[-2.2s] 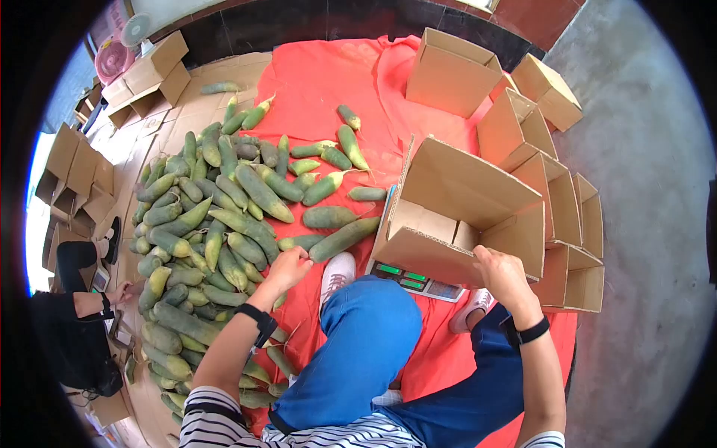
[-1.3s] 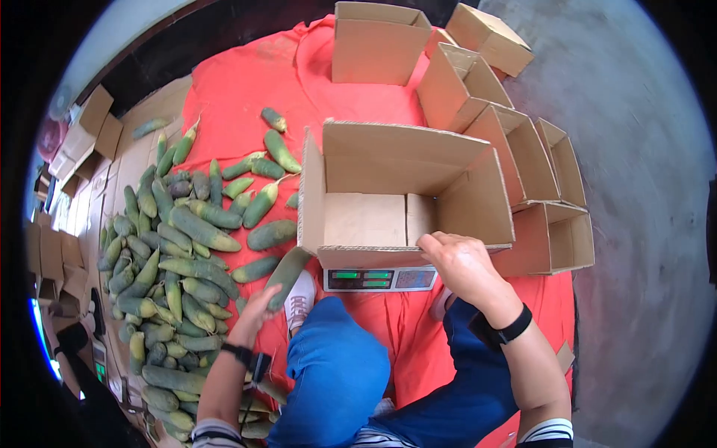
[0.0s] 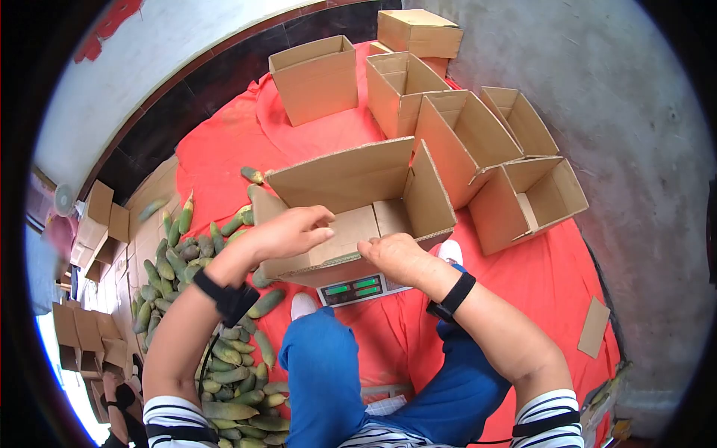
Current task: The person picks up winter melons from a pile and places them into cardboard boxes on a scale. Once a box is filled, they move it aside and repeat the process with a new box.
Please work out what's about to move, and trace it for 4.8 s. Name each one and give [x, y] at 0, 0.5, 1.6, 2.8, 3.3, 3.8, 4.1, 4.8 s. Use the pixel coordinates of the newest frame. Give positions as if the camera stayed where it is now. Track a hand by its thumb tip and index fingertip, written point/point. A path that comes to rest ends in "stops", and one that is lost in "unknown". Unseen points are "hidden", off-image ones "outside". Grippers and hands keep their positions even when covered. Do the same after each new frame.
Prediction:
open cardboard box: [353, 211] [336, 221] [336, 216] [335, 218] [327, 221] [334, 215] [342, 217] [345, 214]
long green melon with pale tip: [230, 411] [230, 411] [226, 371] [351, 220] stops
slender green melon: hidden hidden hidden [234, 399] [234, 399] [227, 373] [214, 338] [347, 238]
left hand: [330, 232]/[330, 221] [243, 376]/[238, 374] [215, 369]/[201, 360] [233, 289]/[232, 280] [260, 401]/[254, 392] [260, 391]/[249, 377] [205, 351]/[186, 336] [263, 349]/[255, 338]
right hand: [376, 259]/[370, 251] [371, 258]/[376, 248] [371, 258]/[373, 246] [374, 252]/[377, 242] [371, 252]/[374, 240] [374, 252]/[377, 241] stops

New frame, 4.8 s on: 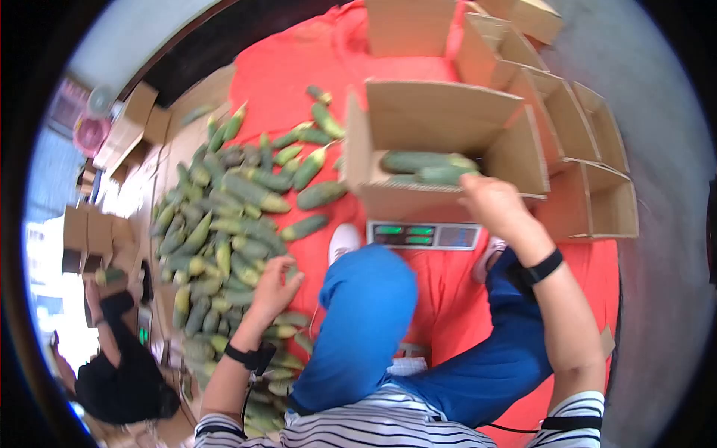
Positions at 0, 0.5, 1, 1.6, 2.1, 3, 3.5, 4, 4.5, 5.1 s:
open cardboard box: [443, 151] [423, 149] [413, 145] [429, 146] [436, 147] [425, 143] [439, 149] [454, 151] [434, 150] [418, 143]
short grey-green melon: hidden [255, 311] [256, 310] [261, 250] [437, 140] [456, 150] stops
light green melon: hidden hidden hidden [277, 322] [277, 322] [332, 314] [278, 262] [452, 134] [432, 172] [432, 172]
left hand: [300, 277]/[294, 263] [276, 332]/[271, 326] [261, 294]/[260, 290] [265, 256]/[248, 244] [318, 152]/[299, 126] [330, 290]/[311, 285] [285, 266]/[269, 253] [439, 150]/[440, 77] [287, 214]/[284, 203] [300, 282]/[284, 277]

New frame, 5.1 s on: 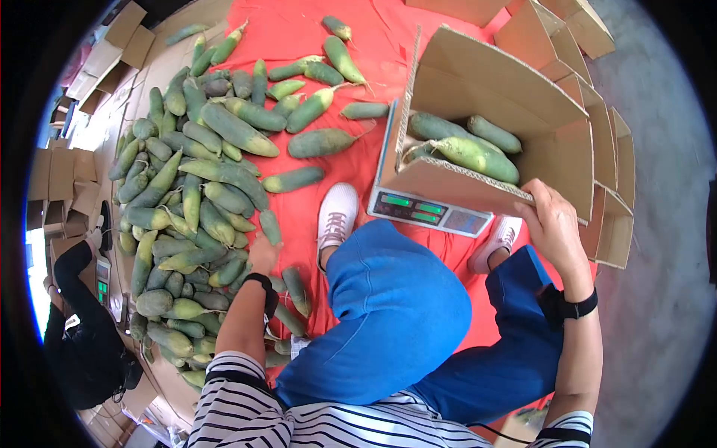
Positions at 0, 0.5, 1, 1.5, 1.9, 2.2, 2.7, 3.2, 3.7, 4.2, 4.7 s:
open cardboard box: [487, 125] [496, 174] [518, 157] [493, 136] [487, 128] [505, 136] [521, 145] [503, 138] [490, 131] [482, 128] [475, 124]
small green melon with pale tip: [270, 228] [247, 200] [513, 133] hidden hidden hidden hidden hidden hidden hidden hidden
small dark green melon: [296, 291] [296, 291] [296, 291] [296, 291] [296, 288] [297, 274] [631, 153] hidden hidden hidden hidden
left hand: [279, 242]/[261, 235] [249, 228]/[252, 211] [511, 159]/[510, 112] [287, 262]/[275, 258] [306, 287]/[281, 282] [300, 273]/[283, 263] [539, 177]/[578, 80] [337, 227]/[328, 197] [345, 262]/[352, 242] [297, 191]/[292, 172] [293, 185]/[292, 177]

